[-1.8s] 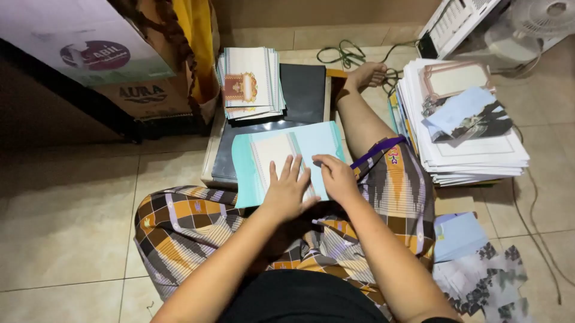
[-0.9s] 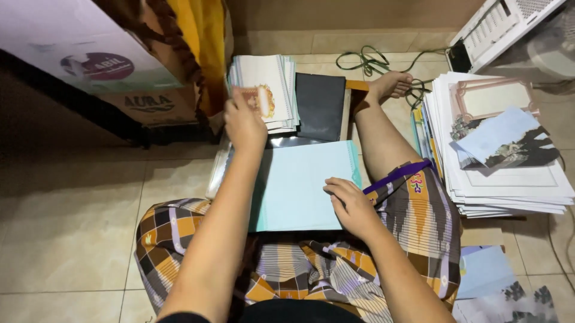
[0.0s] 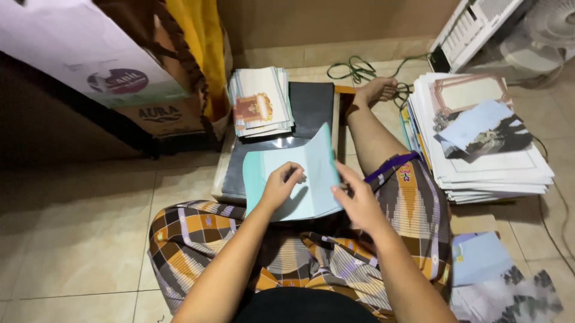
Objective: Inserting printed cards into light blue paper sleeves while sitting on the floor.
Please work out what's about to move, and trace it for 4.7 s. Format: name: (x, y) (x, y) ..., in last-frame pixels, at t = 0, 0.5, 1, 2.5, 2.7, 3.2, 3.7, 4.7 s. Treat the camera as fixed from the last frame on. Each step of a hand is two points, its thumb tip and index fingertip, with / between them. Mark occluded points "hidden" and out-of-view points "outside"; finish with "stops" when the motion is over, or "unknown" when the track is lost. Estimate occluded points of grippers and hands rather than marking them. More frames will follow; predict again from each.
left hand: (301, 171)/(304, 173) (291, 171)/(301, 163) (288, 174)/(291, 150) (303, 179)/(305, 160) (305, 162)/(305, 144) (304, 168)/(305, 149) (306, 182)/(307, 162) (302, 169)/(303, 150)
right hand: (333, 188)/(334, 164) (319, 200)/(307, 174) (337, 173)/(343, 151) (309, 174)/(309, 154) (311, 192)/(311, 171) (311, 176)/(310, 155) (315, 171)/(313, 150) (313, 214)/(314, 195)

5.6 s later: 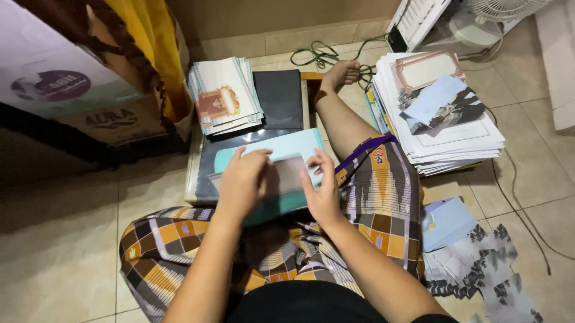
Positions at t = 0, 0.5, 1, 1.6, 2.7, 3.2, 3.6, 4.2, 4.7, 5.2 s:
light blue printed folding card: (274, 182) (266, 176) (263, 182) (264, 182) (262, 177) (261, 179) (261, 179) (264, 175) (268, 176) (259, 179)
left hand: (266, 167)/(269, 167) (255, 168)/(238, 147) (277, 171)/(284, 155) (274, 169)/(274, 150) (278, 176)/(275, 156) (278, 159)/(274, 140) (268, 174)/(268, 155) (265, 164)/(270, 158) (275, 169)/(280, 167) (273, 166)/(268, 145)
right hand: (302, 171)/(315, 151) (297, 180)/(296, 165) (291, 194)/(281, 171) (290, 169)/(279, 148) (286, 172)/(277, 150) (303, 200)/(283, 176) (282, 174)/(276, 155) (294, 184)/(297, 150) (295, 172)/(290, 152) (289, 186)/(275, 163)

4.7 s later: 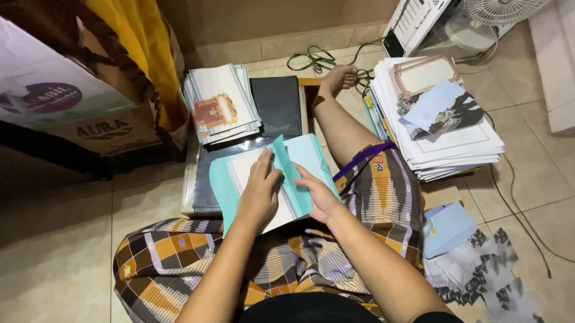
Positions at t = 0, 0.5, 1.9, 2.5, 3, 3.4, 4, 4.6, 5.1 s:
light blue printed folding card: (268, 187) (259, 189) (262, 188) (262, 187) (259, 187) (260, 190) (243, 113) (216, 102) (216, 102)
light blue printed folding card: (308, 156) (308, 156) (308, 156) (308, 156) (308, 156) (308, 156) (308, 156) (308, 156) (279, 182)
left hand: (274, 179)/(280, 177) (273, 176)/(267, 155) (272, 180)/(266, 159) (275, 185)/(267, 163) (276, 179)/(271, 158) (306, 234)/(289, 192) (211, 154)/(210, 142) (245, 153)/(233, 136) (280, 166)/(273, 149)
right hand: (295, 182)/(290, 161) (290, 197)/(274, 174) (284, 180)/(270, 162) (279, 174)/(269, 157) (292, 196)/(281, 176) (304, 185)/(288, 183) (299, 191)/(286, 185) (301, 195)/(286, 184) (308, 219)/(313, 162)

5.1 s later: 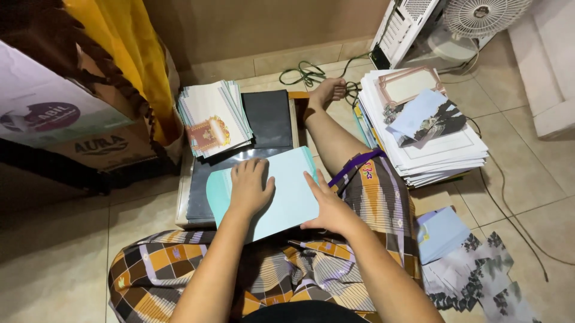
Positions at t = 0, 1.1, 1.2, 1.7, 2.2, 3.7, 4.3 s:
light blue printed folding card: (271, 193) (252, 194) (251, 194) (261, 192) (254, 196) (251, 204) (253, 205)
left hand: (273, 178)/(266, 162) (246, 185)/(261, 186) (251, 186)/(261, 191) (260, 187)/(262, 189) (234, 177)/(237, 169) (264, 179)/(263, 162) (265, 181)/(263, 164)
right hand: (302, 229)/(305, 173) (273, 221)/(256, 202) (272, 222)/(256, 202) (352, 163)/(333, 162) (280, 211)/(272, 190) (278, 199)/(272, 179) (275, 195)/(269, 177)

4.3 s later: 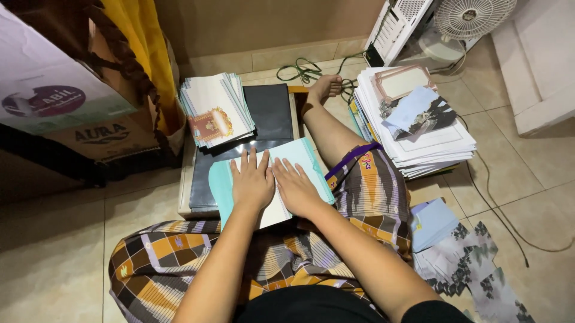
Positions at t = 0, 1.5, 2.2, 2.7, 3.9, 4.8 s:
left hand: (269, 170)/(266, 153) (264, 168)/(252, 153) (270, 170)/(268, 151) (267, 170)/(266, 150) (268, 173)/(267, 156) (267, 178)/(267, 161)
right hand: (279, 183)/(273, 166) (284, 196)/(276, 177) (287, 199)/(279, 179) (283, 193)/(276, 172) (282, 189)/(275, 170) (286, 222)/(281, 203)

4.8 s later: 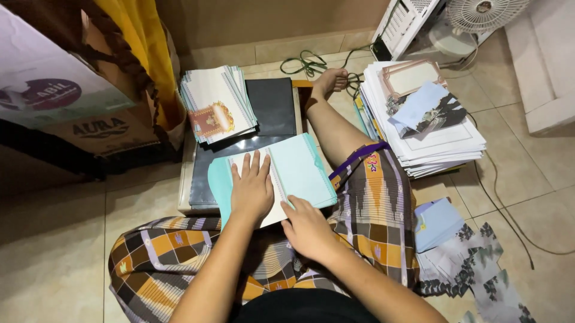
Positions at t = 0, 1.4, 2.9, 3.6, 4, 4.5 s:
right hand: (286, 222)/(281, 203) (293, 196)/(288, 174) (282, 187)/(273, 168) (287, 188)/(276, 167) (286, 193)/(276, 173) (282, 191)/(273, 172)

